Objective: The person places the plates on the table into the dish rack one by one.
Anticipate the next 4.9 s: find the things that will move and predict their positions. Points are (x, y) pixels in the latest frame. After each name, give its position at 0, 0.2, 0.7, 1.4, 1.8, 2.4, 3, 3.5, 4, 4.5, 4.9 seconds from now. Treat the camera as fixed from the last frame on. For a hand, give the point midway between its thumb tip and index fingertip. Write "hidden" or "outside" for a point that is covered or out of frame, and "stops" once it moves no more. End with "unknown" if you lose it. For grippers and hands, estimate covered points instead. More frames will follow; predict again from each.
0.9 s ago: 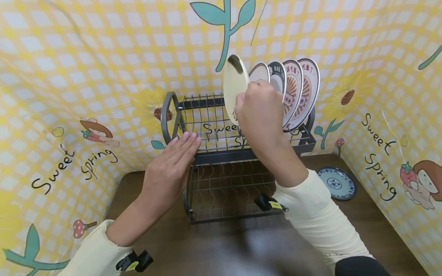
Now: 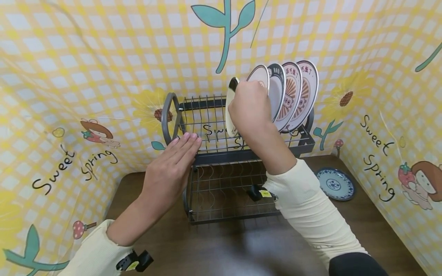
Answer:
right hand: (234, 97) (234, 98) (235, 98) (241, 107) (309, 140) (335, 182) (345, 188) unknown

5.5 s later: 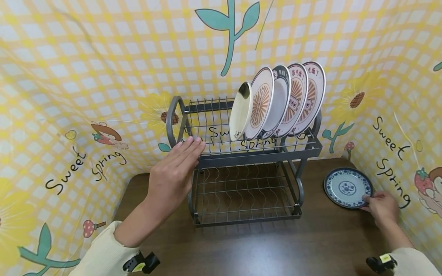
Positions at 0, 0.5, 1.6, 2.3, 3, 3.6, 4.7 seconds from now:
blue floral plate: (348, 188) (354, 182) (342, 177) (322, 194) (290, 197) (267, 160) (230, 79)
right hand: (358, 198) (359, 190) (352, 183) (335, 191) (307, 192) (291, 174) (241, 98)

